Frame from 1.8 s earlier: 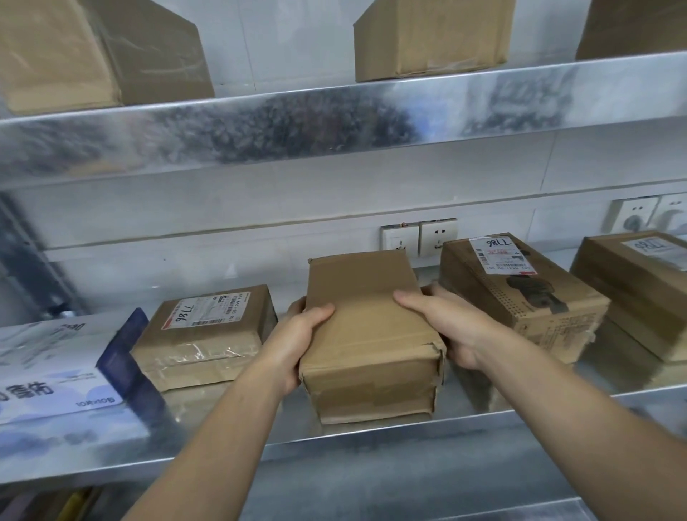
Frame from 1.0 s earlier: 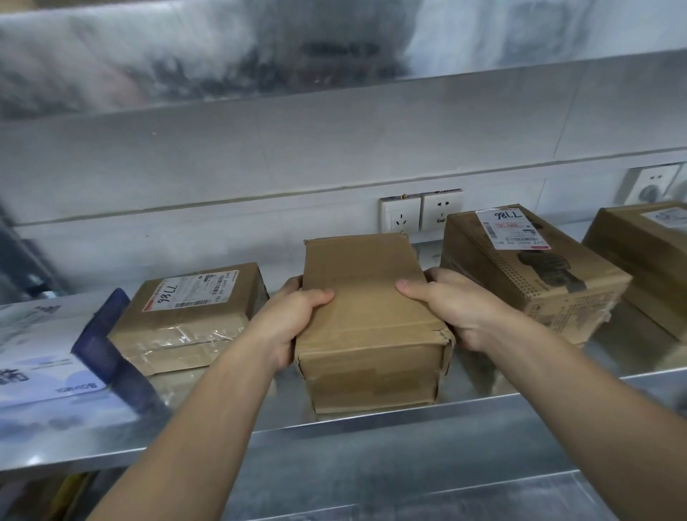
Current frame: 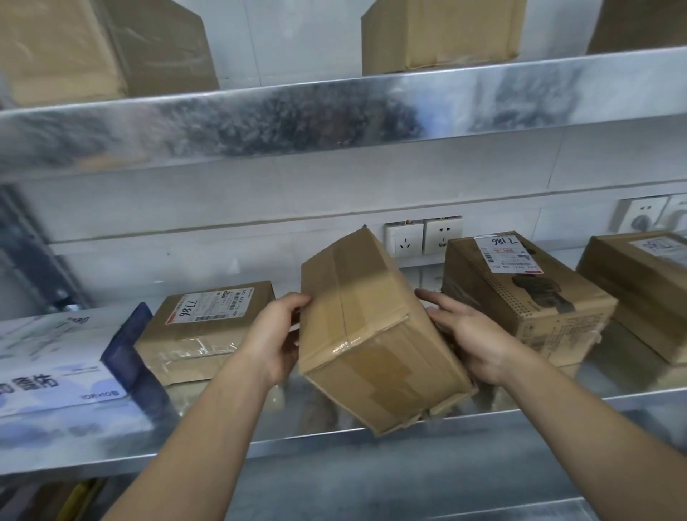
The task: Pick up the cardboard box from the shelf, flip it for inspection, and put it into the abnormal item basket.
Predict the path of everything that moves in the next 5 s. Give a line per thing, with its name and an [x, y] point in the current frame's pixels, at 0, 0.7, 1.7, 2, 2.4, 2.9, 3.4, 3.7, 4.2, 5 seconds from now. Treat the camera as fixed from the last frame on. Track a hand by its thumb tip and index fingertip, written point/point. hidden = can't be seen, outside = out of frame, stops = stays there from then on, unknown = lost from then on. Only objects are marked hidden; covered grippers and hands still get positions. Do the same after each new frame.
plain taped cardboard box with shipping label: [376, 331] [364, 344] [370, 341] [366, 296] [354, 312] [360, 306] [357, 309] [356, 311] [362, 285] [376, 323]
left hand: [310, 302]/[317, 307] [350, 296]/[336, 288] [354, 298]/[341, 284] [329, 268]/[318, 254] [272, 233]/[307, 249] [325, 256]/[333, 267] [325, 265]/[327, 271] [324, 264]/[327, 270] [304, 256]/[320, 265] [314, 271]/[328, 287]
right hand: [424, 307]/[411, 291] [363, 296]/[373, 302] [377, 298]/[380, 295] [397, 269]/[397, 246] [423, 235]/[397, 260] [379, 250]/[375, 280] [371, 263]/[372, 283] [369, 262]/[370, 282] [414, 237]/[399, 259] [403, 268]/[406, 272]

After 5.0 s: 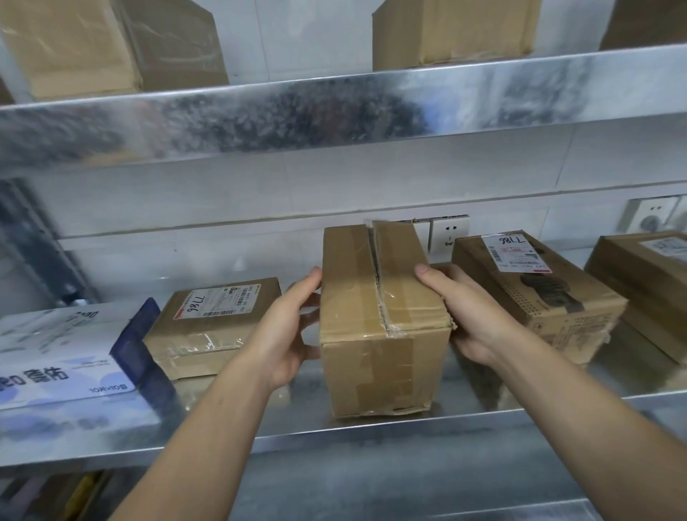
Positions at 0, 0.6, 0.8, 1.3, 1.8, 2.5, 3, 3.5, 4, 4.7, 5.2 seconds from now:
plain taped cardboard box with shipping label: [383, 320] [375, 325] [375, 326] [390, 323] [396, 322] [381, 330] [379, 330] [383, 325] [413, 277] outside hidden
left hand: [323, 267]/[336, 284] [344, 299]/[339, 289] [345, 300]/[341, 290] [338, 292]/[343, 311] [338, 330]/[351, 340] [328, 316]/[323, 292] [317, 308]/[354, 319] [318, 304]/[355, 310] [339, 249]/[378, 260] [610, 192]/outside unknown
right hand: [411, 266]/[414, 270] [397, 289]/[395, 279] [398, 291]/[393, 282] [419, 285]/[411, 278] [442, 290]/[430, 280] [430, 304]/[409, 324] [437, 289]/[397, 311] [447, 284]/[401, 308] [492, 229]/[434, 259] outside unknown

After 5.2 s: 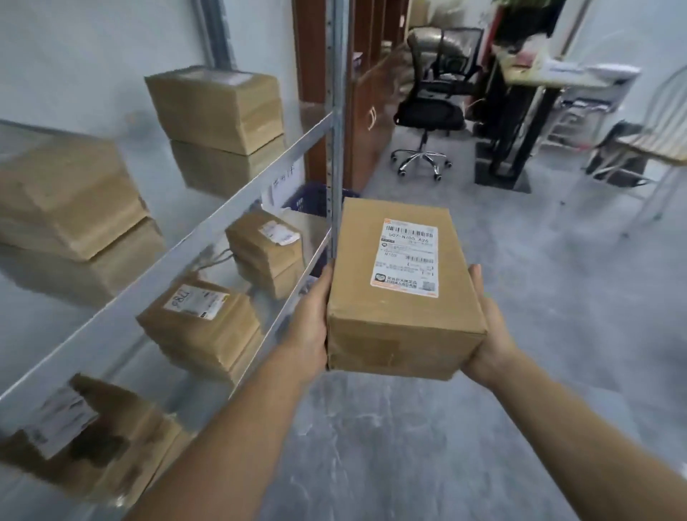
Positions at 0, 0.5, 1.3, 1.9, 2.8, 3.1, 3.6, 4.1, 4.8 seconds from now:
plain taped cardboard box with shipping label: [401, 288] [591, 47] outside outside outside [386, 5] [344, 14] [323, 93] [314, 193]
left hand: [332, 266]/[375, 277] [493, 10]/[544, 31] outside outside [389, 1]/outside [357, 10]/[369, 14] [325, 20]/[338, 17] [315, 89]/[317, 95] [306, 197]/[308, 198]
right hand: [475, 267]/[419, 269] outside/[635, 9] outside outside outside/[413, 8] [391, 1]/[377, 14] [341, 17]/[337, 17] [319, 88]/[313, 100] [310, 180]/[308, 192]

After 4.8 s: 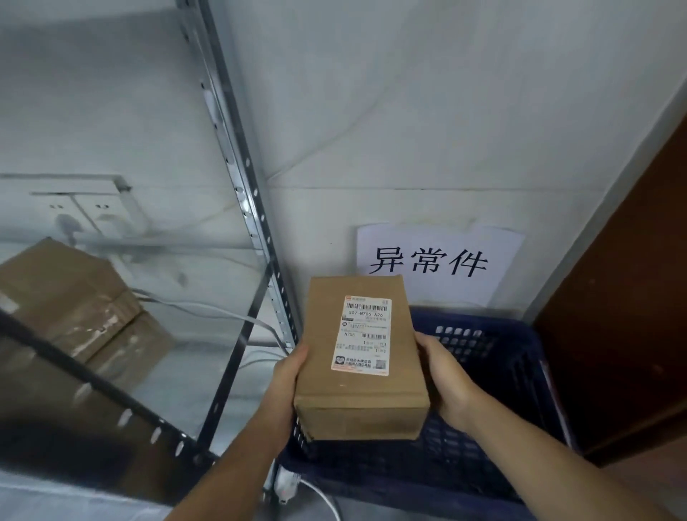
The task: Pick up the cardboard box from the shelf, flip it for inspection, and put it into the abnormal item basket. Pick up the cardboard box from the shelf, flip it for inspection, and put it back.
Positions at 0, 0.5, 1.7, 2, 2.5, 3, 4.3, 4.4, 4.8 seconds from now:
plain taped cardboard box with shipping label: [360, 358] [357, 372] [357, 397] [355, 396] [355, 391] [372, 346] hidden hidden hidden
left hand: [308, 345]/[332, 352] [326, 366]/[317, 370] [351, 392]/[328, 390] [352, 394]/[327, 391] [351, 369]/[348, 385] [375, 275]/[384, 294] unknown
right hand: [411, 325]/[390, 338] [393, 367]/[384, 361] [371, 404]/[391, 389] [366, 406]/[380, 394] [376, 373]/[372, 368] [439, 270]/[427, 278] unknown

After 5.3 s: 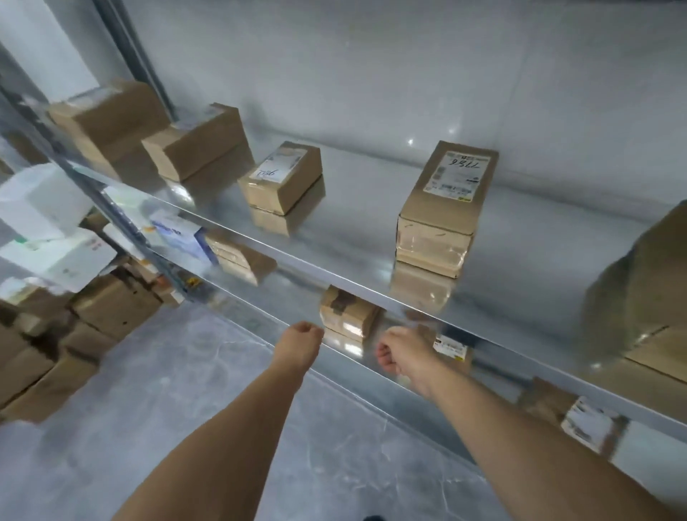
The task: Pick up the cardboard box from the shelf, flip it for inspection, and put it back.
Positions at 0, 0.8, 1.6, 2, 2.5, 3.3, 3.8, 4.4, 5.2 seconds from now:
printed cardboard box with dark graphic and 7786 label: [349, 312] [349, 312] [361, 300] [362, 303] [359, 296] [358, 296] [355, 306] stops
left hand: [317, 332]/[323, 337] [369, 314]/[374, 319] [338, 284]/[350, 293] [339, 286]/[349, 298] [332, 280]/[342, 282] [330, 284]/[339, 291] [326, 283]/[334, 293] [329, 289]/[342, 298] [335, 288]/[343, 290]
right hand: [382, 344]/[378, 349] [402, 332]/[393, 333] [382, 296]/[369, 306] [387, 299]/[377, 305] [394, 297]/[384, 299] [385, 291]/[376, 292] [378, 293]/[379, 296] [381, 307]/[382, 293] [378, 309]/[367, 308]

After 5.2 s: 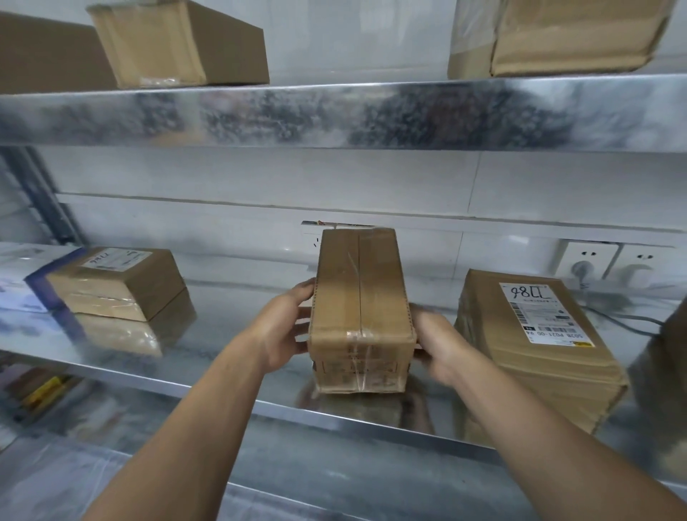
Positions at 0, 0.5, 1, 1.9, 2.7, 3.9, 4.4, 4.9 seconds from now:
printed cardboard box with dark graphic and 7786 label: [361, 310] [356, 288] [357, 304] [352, 327] [360, 309] [368, 312] [364, 289] [347, 311]
left hand: [317, 285]/[334, 286] [324, 278]/[326, 271] [302, 296]/[320, 264] [319, 304]/[324, 300] [335, 298]/[330, 281] [311, 239]/[339, 270] [294, 298]/[290, 312] [285, 287]/[281, 284]
right hand: [401, 308]/[381, 312] [407, 273]/[398, 273] [406, 266]/[402, 261] [393, 301]/[383, 312] [382, 299]/[381, 301] [396, 256]/[398, 282] [427, 257]/[409, 267] [418, 265]/[406, 295]

